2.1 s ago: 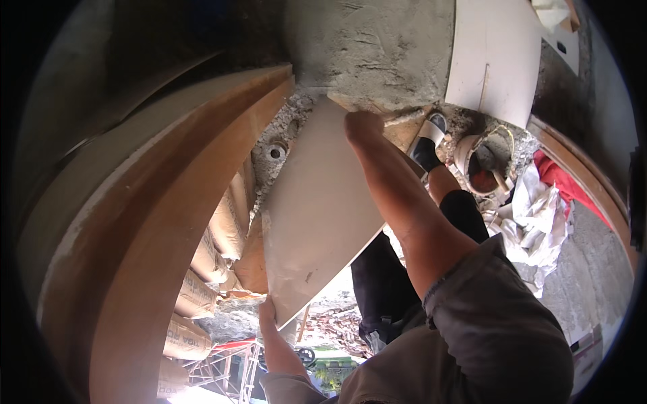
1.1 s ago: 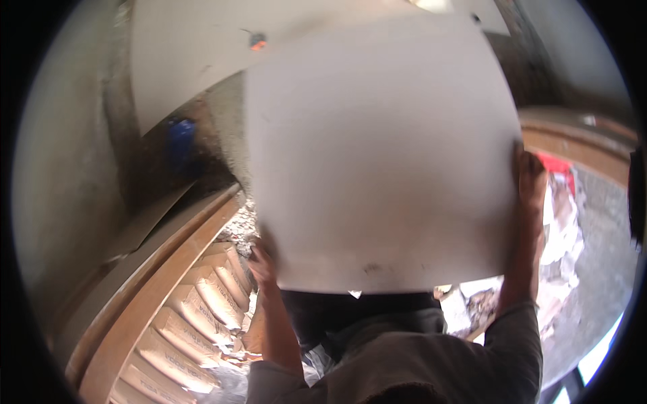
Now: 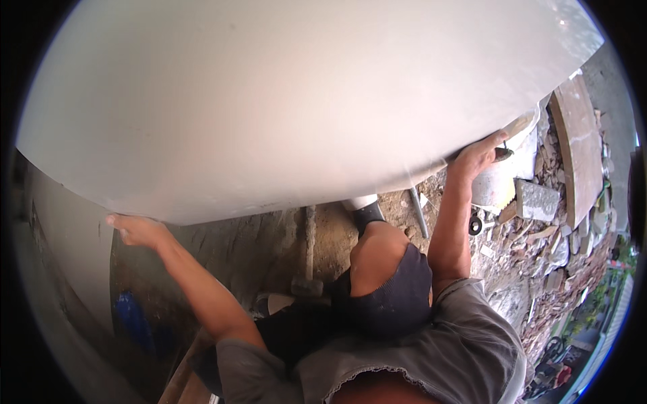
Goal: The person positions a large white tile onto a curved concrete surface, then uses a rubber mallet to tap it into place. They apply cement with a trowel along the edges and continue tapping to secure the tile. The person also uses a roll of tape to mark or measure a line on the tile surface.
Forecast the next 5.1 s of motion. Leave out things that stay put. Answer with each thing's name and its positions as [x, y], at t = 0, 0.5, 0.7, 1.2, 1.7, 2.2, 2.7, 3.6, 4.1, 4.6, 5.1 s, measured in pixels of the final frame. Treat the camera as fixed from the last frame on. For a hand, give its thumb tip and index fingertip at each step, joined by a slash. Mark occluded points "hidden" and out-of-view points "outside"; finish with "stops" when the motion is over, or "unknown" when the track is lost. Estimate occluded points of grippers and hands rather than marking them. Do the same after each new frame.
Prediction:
large white tile: [273, 81] outside [288, 5] outside outside outside [241, 15] [248, 75] [294, 81] [288, 84] [287, 66]
left hand: [104, 218]/[122, 205] [126, 222]/[148, 210] [131, 218]/[152, 205] [133, 221]/[148, 201] [138, 220]/[162, 207] [144, 219]/[165, 204] [146, 220]/[168, 205] [149, 210]/[164, 195] [131, 239]/[153, 207] [126, 245]/[144, 211] [145, 222]/[164, 209]
right hand: [508, 137]/[474, 127] [477, 145]/[469, 143] [577, 111]/[592, 102] [583, 80]/[575, 81] unknown

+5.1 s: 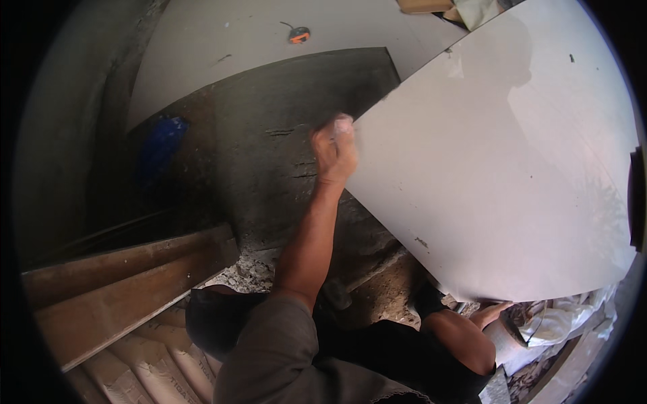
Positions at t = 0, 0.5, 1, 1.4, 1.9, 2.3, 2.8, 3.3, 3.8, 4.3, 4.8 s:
large white tile: [516, 162] [427, 114] [365, 105] [340, 142] [334, 146] [331, 146] [326, 147] [324, 152] stops
left hand: [336, 120]/[345, 128] [251, 136]/[271, 152] [221, 132]/[236, 151] [219, 188]/[233, 204] [219, 196]/[229, 211] [217, 198]/[227, 213] [215, 205]/[208, 211] [218, 203]/[213, 214] [214, 195]/[221, 221] [214, 219]/[202, 214] [216, 210]/[208, 200]
right hand: [513, 301]/[504, 299] [543, 224]/[535, 225] [505, 152]/[500, 159] [469, 160]/[462, 185] [456, 152]/[448, 179] [449, 147]/[441, 174] [445, 151]/[435, 177] [442, 154]/[433, 180] [440, 155]/[433, 177] [441, 157]/[432, 180] [431, 161]/[427, 180]

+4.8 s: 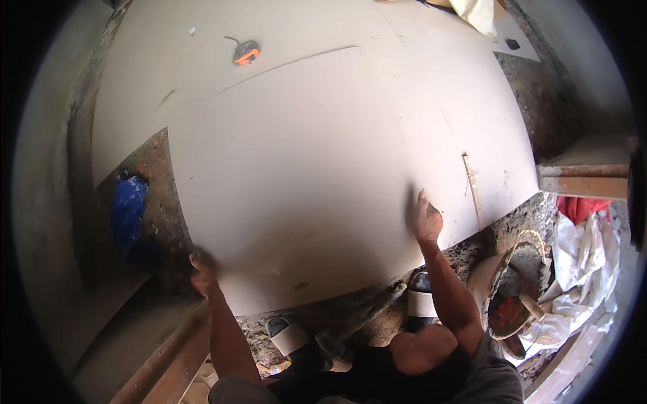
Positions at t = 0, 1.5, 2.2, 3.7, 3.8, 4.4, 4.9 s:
rubber mallet with wooden handle: [354, 326] [354, 326] [354, 326] [373, 193] [373, 189] [369, 157] [381, 147]
left hand: [197, 263]/[186, 255] [269, 208]/[236, 200] [282, 199]/[256, 181] [304, 229]/[278, 189] [306, 228]/[279, 187] [320, 205]/[292, 164] [321, 205]/[294, 164]
right hand: [422, 194]/[417, 210] [360, 189]/[373, 158] [462, 220]/[456, 210] [390, 241]/[408, 232] [396, 234]/[413, 228] [389, 200]/[402, 194] [380, 191]/[386, 194]

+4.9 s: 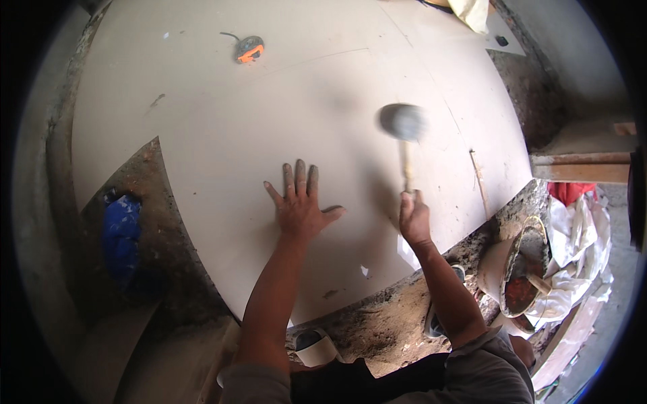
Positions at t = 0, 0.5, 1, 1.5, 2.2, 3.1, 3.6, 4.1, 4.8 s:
rubber mallet with wooden handle: [405, 148] [402, 127] [371, 115] [373, 127] [392, 215] [401, 170] [418, 117] [387, 111] [384, 185]
right hand: [402, 192]/[405, 194] [404, 187]/[399, 186] [383, 172]/[384, 182] [380, 194]/[391, 190] [387, 257]/[395, 260] [396, 214]/[403, 216] [401, 160]/[399, 166] [389, 152]/[393, 163] [391, 230]/[396, 235]

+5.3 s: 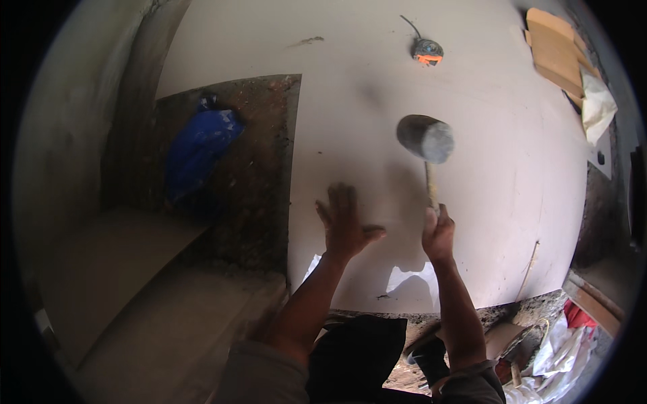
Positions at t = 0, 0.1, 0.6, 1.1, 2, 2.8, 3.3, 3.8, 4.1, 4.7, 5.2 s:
rubber mallet with wooden handle: [429, 164] [398, 156] [435, 284] [429, 289] [458, 287] [446, 311] [454, 323] [455, 290] [461, 283] [435, 343] [440, 329]
left hand: [382, 233]/[349, 187] [381, 234]/[347, 189] [360, 217]/[335, 174] [388, 282]/[384, 243] [387, 281]/[384, 237] [411, 276]/[423, 241] [437, 288]/[459, 268] [408, 279]/[413, 236] unknown
right hand: [426, 208]/[430, 211] [409, 198]/[418, 201] [444, 317]/[451, 320] [426, 323]/[428, 321] [451, 316]/[451, 315] [443, 338]/[445, 331] [448, 351]/[449, 346] [453, 318]/[454, 315] [452, 315]/[452, 314] [439, 363]/[442, 355] [440, 357]/[440, 349]

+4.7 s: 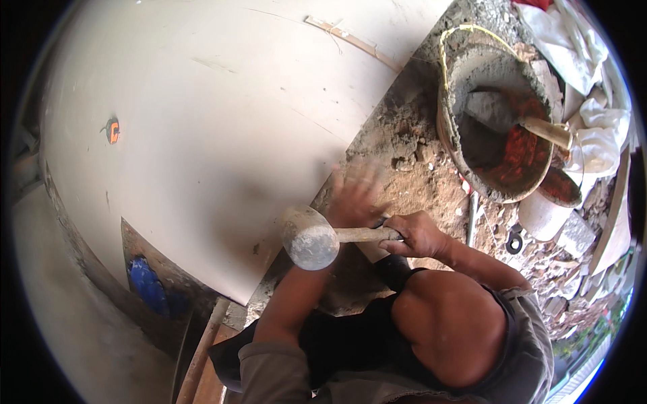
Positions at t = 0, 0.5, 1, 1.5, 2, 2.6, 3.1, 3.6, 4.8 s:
rubber mallet with wooden handle: [341, 235] [327, 218] [257, 166] [234, 166] [195, 195] [158, 186] [166, 155] [231, 139] [244, 141]
left hand: [391, 200]/[381, 160] [328, 168]/[315, 141] [244, 221]/[201, 218] [255, 217]/[209, 210] [230, 230]/[194, 237] [228, 231]/[191, 238] [227, 230]/[191, 238] [228, 199]/[191, 195] [259, 178]/[221, 153]
right hand: [382, 246]/[383, 230] [373, 240]/[377, 225] [305, 189]/[312, 172] [268, 178]/[273, 162] [215, 192]/[221, 176] [182, 191]/[197, 176] [187, 161]/[208, 148] [263, 153]/[280, 143] [291, 165]/[309, 159]

